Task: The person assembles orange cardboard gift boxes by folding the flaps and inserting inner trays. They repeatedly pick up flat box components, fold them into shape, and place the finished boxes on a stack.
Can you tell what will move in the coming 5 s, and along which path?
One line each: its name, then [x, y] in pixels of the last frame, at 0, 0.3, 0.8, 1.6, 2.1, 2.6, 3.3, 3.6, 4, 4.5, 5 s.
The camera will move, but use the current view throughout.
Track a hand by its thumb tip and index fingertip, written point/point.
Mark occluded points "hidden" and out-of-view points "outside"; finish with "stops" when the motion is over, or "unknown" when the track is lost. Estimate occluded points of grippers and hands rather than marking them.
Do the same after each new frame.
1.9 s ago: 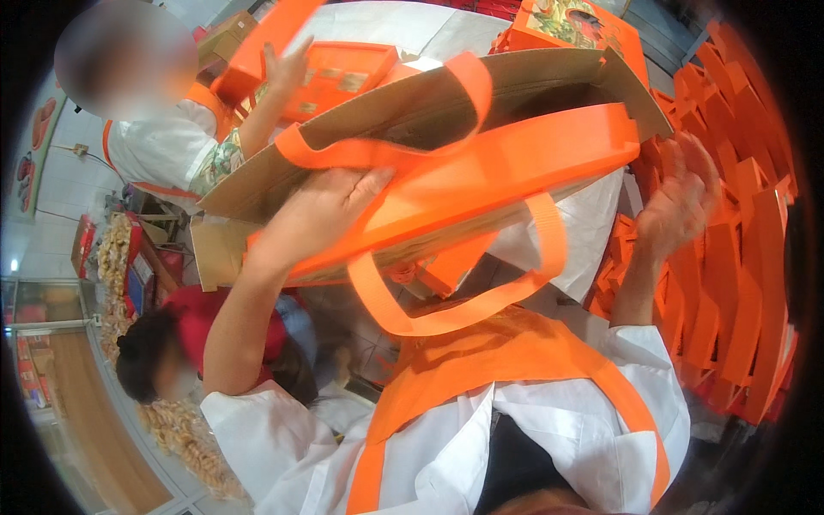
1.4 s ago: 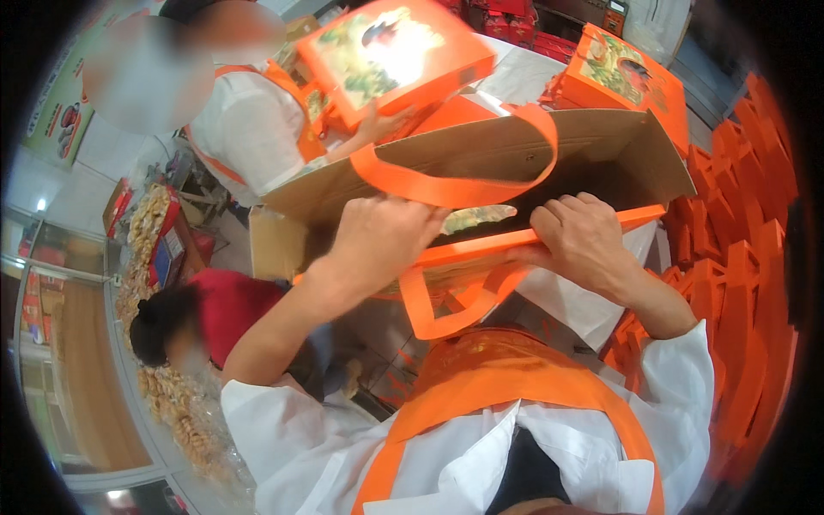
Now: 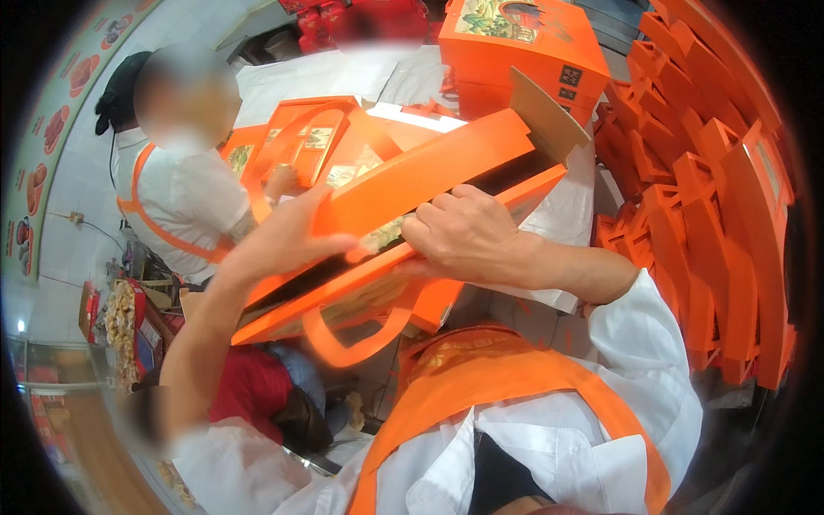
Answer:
orange gift box sleeve with ribbon handles: [406, 238] [397, 237] [425, 209] [374, 231] [381, 232] [382, 226] [390, 222] [387, 212] [393, 211] [393, 212] [363, 249]
left hand: [344, 232]/[328, 198] [356, 208]/[335, 197] [376, 195]/[359, 184] [340, 203]/[323, 196] [348, 208]/[334, 201] [343, 201]/[327, 195] [350, 200]/[334, 194] [347, 196]/[332, 189] [350, 197]/[333, 190] [347, 196]/[332, 189] [348, 193]/[344, 187]
right hand: [409, 259]/[434, 235] [424, 250]/[427, 207] [544, 84]/[522, 66] [487, 107]/[470, 84] [506, 161]/[508, 133] [514, 138]/[514, 118] [520, 142]/[513, 124] [524, 114]/[524, 135] [526, 132]/[543, 142] [472, 61]/[460, 35] [380, 177]/[381, 156]

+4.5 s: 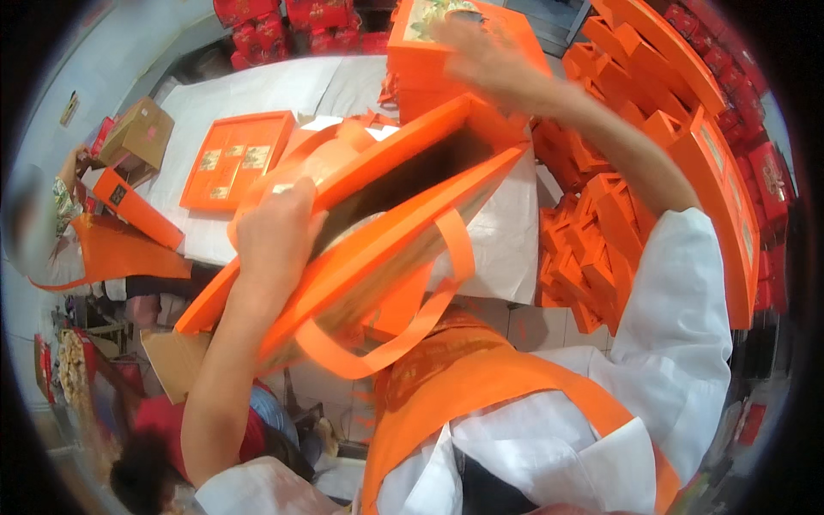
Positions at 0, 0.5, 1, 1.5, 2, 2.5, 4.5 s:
orange gift box sleeve with ribbon handles: [373, 225] [349, 261] [336, 269] [350, 271] [352, 258] [360, 267] [331, 231]
left hand: [317, 211]/[300, 204] [320, 208]/[314, 201] [161, 334]/[165, 310] [228, 335]/[209, 310] [205, 314]/[193, 308] [241, 367]/[246, 368] [325, 283]/[321, 270]
right hand: [450, 58]/[438, 30] [353, 186]/[352, 162] [373, 183]/[374, 157] [367, 189]/[369, 162] [362, 187]/[365, 160] [367, 191]/[370, 162] [463, 331]/[460, 316]

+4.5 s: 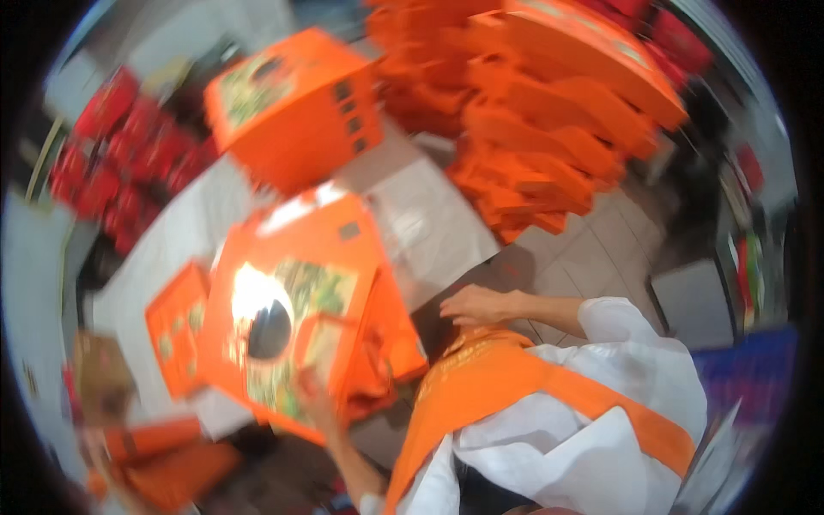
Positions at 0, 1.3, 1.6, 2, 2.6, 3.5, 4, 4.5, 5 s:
orange gift box sleeve with ribbon handles: [294, 322] [296, 329] [296, 329] [296, 329] [296, 329] [295, 293] [303, 301] [301, 289] [304, 276]
orange inner tray filled with small boxes: [586, 54] [624, 59] [630, 91] [599, 219] [521, 346] [510, 341] [504, 337] [501, 339] [489, 295]
left hand: [322, 367]/[311, 359] [609, 78]/[598, 85] [642, 125]/[588, 110] [507, 275]/[486, 223] [431, 387]/[431, 356] [325, 411]/[300, 390] [346, 425]/[334, 399] [361, 411]/[344, 392] [366, 415]/[340, 401]
right hand: [462, 315]/[450, 305] [682, 123]/[661, 121] [686, 169]/[664, 161] [717, 256]/[690, 232] [630, 298]/[607, 297] [608, 317]/[586, 316] [595, 340]/[573, 335] [600, 352]/[584, 353] [384, 166]/[378, 161]

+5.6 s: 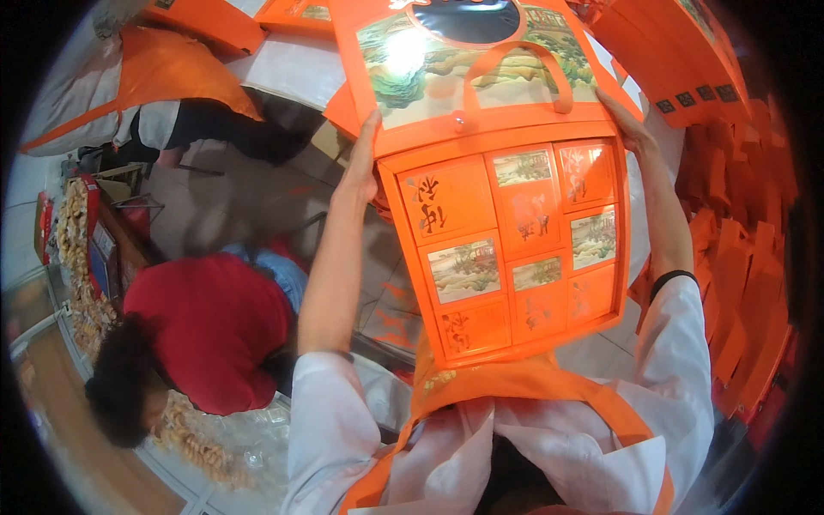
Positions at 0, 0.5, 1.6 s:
orange gift box sleeve with ribbon handles: [470, 58] [467, 65] [455, 46]
left hand: [372, 110]/[395, 115] [371, 117]/[387, 121] [364, 130]/[380, 126]
right hand: [598, 87]/[585, 91] [601, 86]/[584, 84] [613, 103]/[596, 98]

